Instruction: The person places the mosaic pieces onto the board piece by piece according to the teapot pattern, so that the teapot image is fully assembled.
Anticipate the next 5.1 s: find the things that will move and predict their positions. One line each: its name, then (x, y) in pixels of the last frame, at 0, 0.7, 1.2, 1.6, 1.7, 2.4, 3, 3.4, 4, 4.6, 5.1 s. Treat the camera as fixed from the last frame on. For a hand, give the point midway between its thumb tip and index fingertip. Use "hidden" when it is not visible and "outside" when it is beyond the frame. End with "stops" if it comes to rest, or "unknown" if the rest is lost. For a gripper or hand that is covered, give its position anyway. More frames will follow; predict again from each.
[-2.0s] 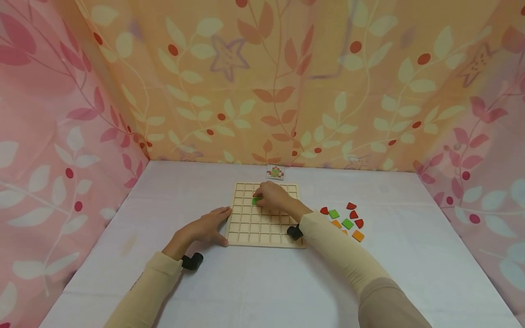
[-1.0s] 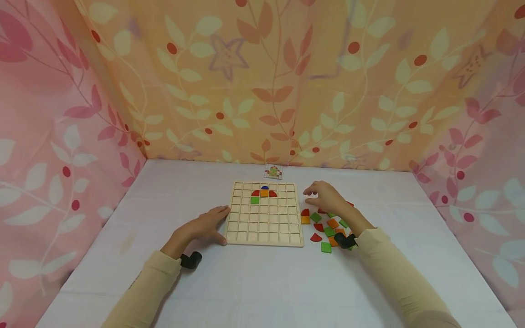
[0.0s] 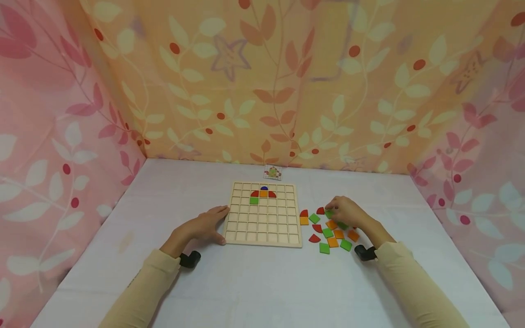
green square tile: (331, 214) (330, 214) (330, 214) (328, 210) (324, 206) (289, 196) (269, 197) (264, 200) stops
right hand: (328, 215) (330, 216) (330, 216) (328, 211) (324, 208) (288, 198) (267, 201) (266, 202) (266, 203) (291, 198) (315, 205)

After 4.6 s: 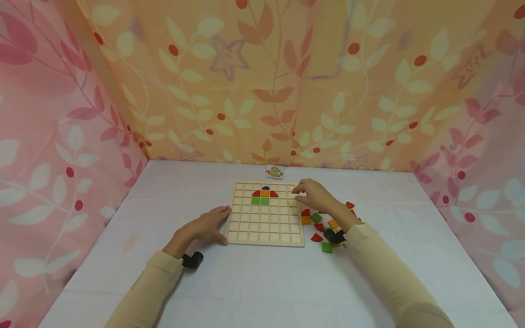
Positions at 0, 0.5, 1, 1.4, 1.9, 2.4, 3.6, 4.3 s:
green square tile: (346, 223) (346, 223) (346, 222) (346, 222) (346, 221) (322, 211) (278, 198) (274, 200)
right hand: (293, 198) (316, 205) (335, 219) (342, 227) (341, 225) (319, 213) (274, 202) (270, 202)

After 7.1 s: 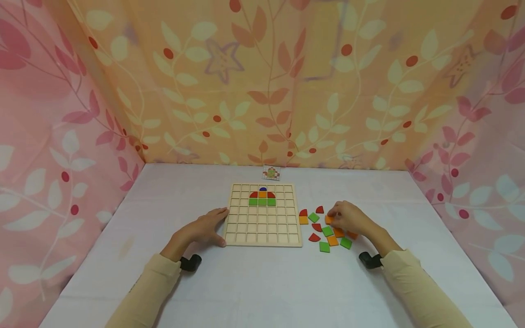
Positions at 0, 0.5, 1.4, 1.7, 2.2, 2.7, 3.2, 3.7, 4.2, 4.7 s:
orange square tile: (329, 220) (318, 210) (280, 204) (268, 205) (257, 208) (252, 210) stops
right hand: (328, 222) (316, 213) (278, 206) (266, 208) (254, 210) (250, 211) (250, 211) (267, 206) (290, 203) (304, 211)

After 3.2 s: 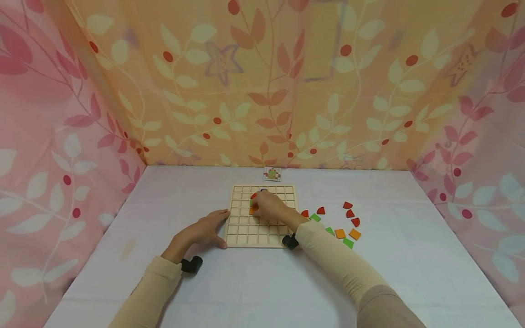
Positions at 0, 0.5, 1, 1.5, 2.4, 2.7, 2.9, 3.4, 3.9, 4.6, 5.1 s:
green square tile: (316, 218) (316, 218) (316, 218) (316, 218) (316, 219) (316, 218) (316, 217) (304, 211) (291, 207) (277, 206) (270, 206)
right hand: (251, 213) (268, 207) (291, 204) (305, 212) (317, 221) (315, 221) (314, 220) (303, 214) (289, 211) (276, 208) (268, 210)

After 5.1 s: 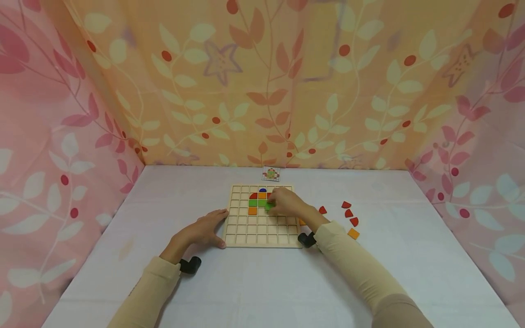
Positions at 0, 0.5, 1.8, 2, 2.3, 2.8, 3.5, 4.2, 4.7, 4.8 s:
orange square tile: (303, 221) (303, 221) (303, 221) (303, 221) (303, 221) (305, 222) (306, 222) (304, 217) (290, 213) (286, 212)
right hand: (267, 210) (262, 212) (278, 205) (287, 208) (296, 215) (304, 225) (306, 227) (302, 221) (289, 215) (284, 214)

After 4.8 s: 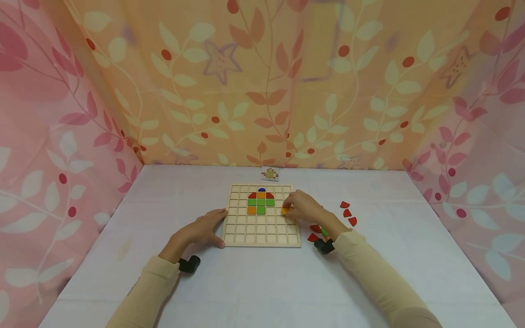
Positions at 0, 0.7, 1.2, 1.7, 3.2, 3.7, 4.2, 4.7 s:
orange square tile: (285, 211) (271, 210) stops
green square tile: (325, 233) (325, 233) (325, 233) (325, 233) (325, 230) (325, 228) (325, 227) (308, 222)
right hand: (283, 214) (268, 212) (269, 213) (281, 206) (321, 232) (322, 232) (322, 231) (306, 225)

